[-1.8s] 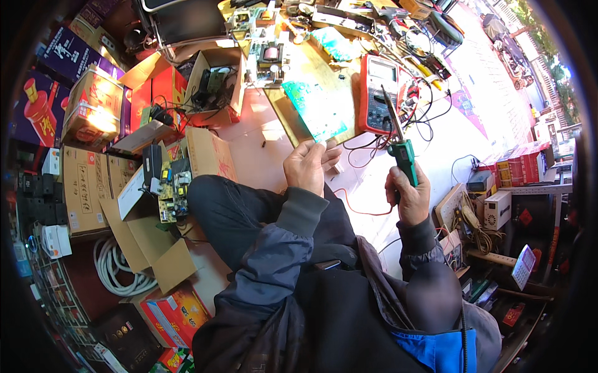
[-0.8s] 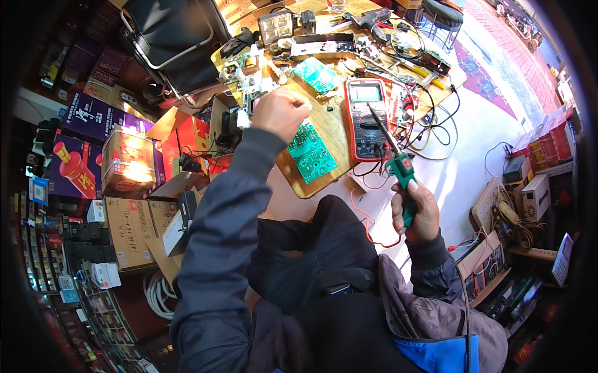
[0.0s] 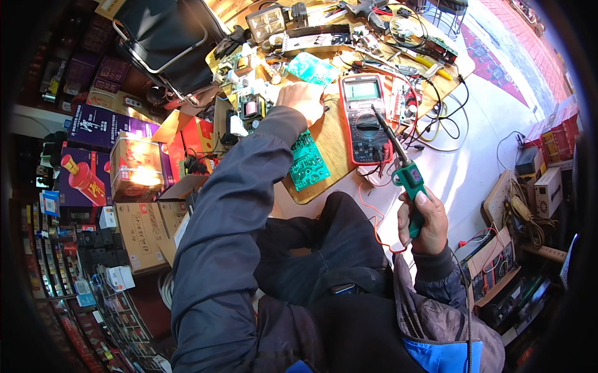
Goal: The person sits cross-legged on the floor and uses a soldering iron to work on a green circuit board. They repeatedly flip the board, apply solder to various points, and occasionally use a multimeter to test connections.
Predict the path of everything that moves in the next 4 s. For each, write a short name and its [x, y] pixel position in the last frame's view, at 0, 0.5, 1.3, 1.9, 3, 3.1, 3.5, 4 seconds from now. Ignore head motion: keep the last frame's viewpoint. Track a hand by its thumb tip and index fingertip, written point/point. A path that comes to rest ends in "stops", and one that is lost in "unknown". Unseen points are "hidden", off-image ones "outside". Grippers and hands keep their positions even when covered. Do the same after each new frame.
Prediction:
green soldering iron: [408, 177] [409, 180] [408, 181] [408, 182] [384, 198] [382, 203] [373, 208] [367, 207]
short piece of solder wire: hidden hidden hidden [272, 117] [290, 220] [291, 217] [298, 202] [302, 197]
left hand: [319, 103]/[318, 101] [318, 103]/[316, 99] [318, 98]/[316, 97] [282, 121]/[276, 120] [291, 217]/[301, 211] [291, 213]/[301, 211] [295, 201]/[303, 205] [300, 200]/[306, 204]

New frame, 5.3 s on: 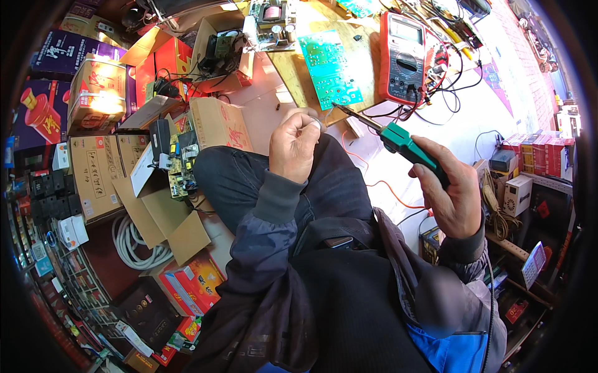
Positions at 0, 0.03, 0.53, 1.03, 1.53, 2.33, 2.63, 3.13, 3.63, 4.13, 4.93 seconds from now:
green soldering iron: [395, 138] [395, 138] [395, 138] [411, 137] [409, 148] [420, 139] [429, 134] [435, 127] [437, 121] [427, 100] [456, 106]
short piece of solder wire: [323, 119] [323, 119] [324, 119] [322, 120] [317, 126] [284, 129] [284, 128] [307, 70] [326, 26] stops
left hand: [315, 125]/[318, 133] [315, 125]/[318, 133] [314, 125]/[317, 133] [313, 130]/[317, 138] [308, 131]/[315, 138] [279, 135]/[290, 135] [279, 132]/[291, 131] [324, 17]/[320, 21] [271, 37]/[268, 27] [306, 123]/[299, 115] [329, 109]/[319, 99]
right hand: [420, 171]/[416, 143] [420, 171]/[416, 143] [421, 167]/[416, 137] [436, 169]/[430, 139] [436, 176]/[427, 147] [441, 177]/[431, 150] [453, 172]/[439, 145] [456, 166]/[444, 141] [459, 158]/[445, 134] [444, 144]/[438, 115] [430, 172]/[459, 146]

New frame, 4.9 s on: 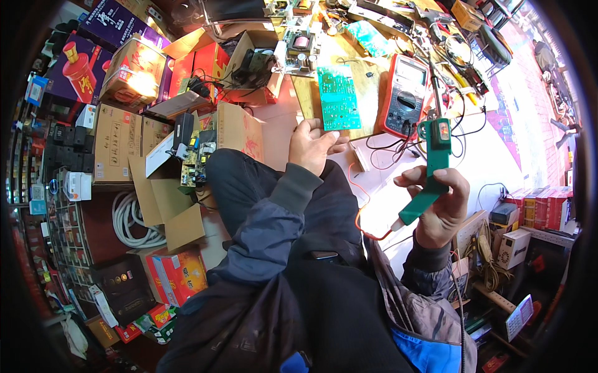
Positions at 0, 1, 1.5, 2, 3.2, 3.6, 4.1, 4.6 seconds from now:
green soldering iron: [437, 136] [402, 82] [376, 70] [375, 73] [364, 88] [361, 93] [393, 64] [391, 62]
green rectangular circuit board: [339, 97] [337, 90] [336, 84] [340, 89] [337, 95] [336, 95] [351, 102] [353, 103]
left hand: [335, 133]/[328, 124] [330, 110]/[326, 108] [331, 99]/[331, 97] [328, 95]/[332, 96] [323, 105]/[326, 109] [321, 109]/[326, 111] [342, 87]/[339, 65] [349, 76]/[348, 68]
right hand: [409, 195]/[436, 171] [390, 106]/[415, 101] [355, 105]/[379, 90] [356, 107]/[379, 97] [344, 119]/[370, 114] [342, 122]/[368, 117] [376, 89]/[405, 81] [375, 84]/[402, 76]

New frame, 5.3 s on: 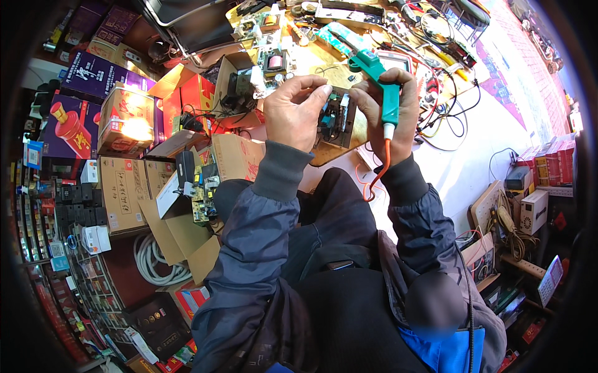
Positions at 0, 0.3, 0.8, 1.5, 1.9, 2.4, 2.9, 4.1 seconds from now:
green soldering iron: [367, 63] [367, 77] [358, 128] [363, 159] [347, 126] [343, 139] [371, 149] [381, 207]
green rectangular circuit board: [336, 117] [332, 125] [324, 151] [331, 160] [319, 126] [317, 133] [320, 132] [320, 129]
left hand: [328, 89]/[326, 82] [316, 117]/[301, 97] [316, 162]/[303, 139] [321, 186]/[310, 164] [307, 150]/[297, 129] [298, 165]/[306, 166] [310, 165]/[312, 166] [322, 164]/[328, 170]
right hand: [354, 93]/[380, 76] [351, 114]/[381, 98] [338, 168]/[373, 158] [344, 194]/[376, 187] [328, 162]/[358, 148] [330, 171]/[353, 161] [352, 186]/[382, 174] [386, 226]/[391, 214]

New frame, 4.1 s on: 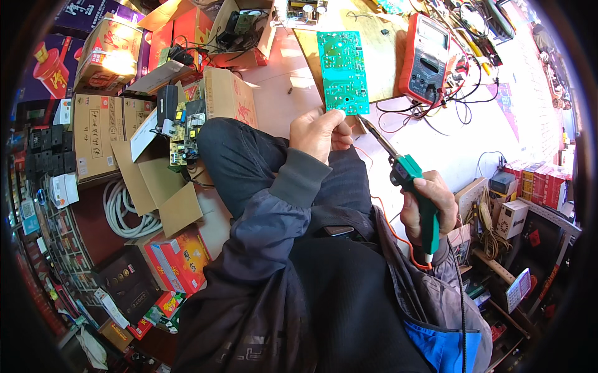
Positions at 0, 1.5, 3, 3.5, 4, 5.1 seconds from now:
green soldering iron: [406, 171] [411, 166] [390, 166] [389, 163] [386, 161] [384, 161]
left hand: [338, 111]/[342, 120] [333, 101]/[333, 109] [329, 105]/[319, 100] stops
right hand: [406, 193]/[419, 180] [410, 190]/[422, 177] [391, 191]/[398, 178] [389, 188]/[395, 176] [387, 187]/[394, 173] [387, 186]/[388, 174]

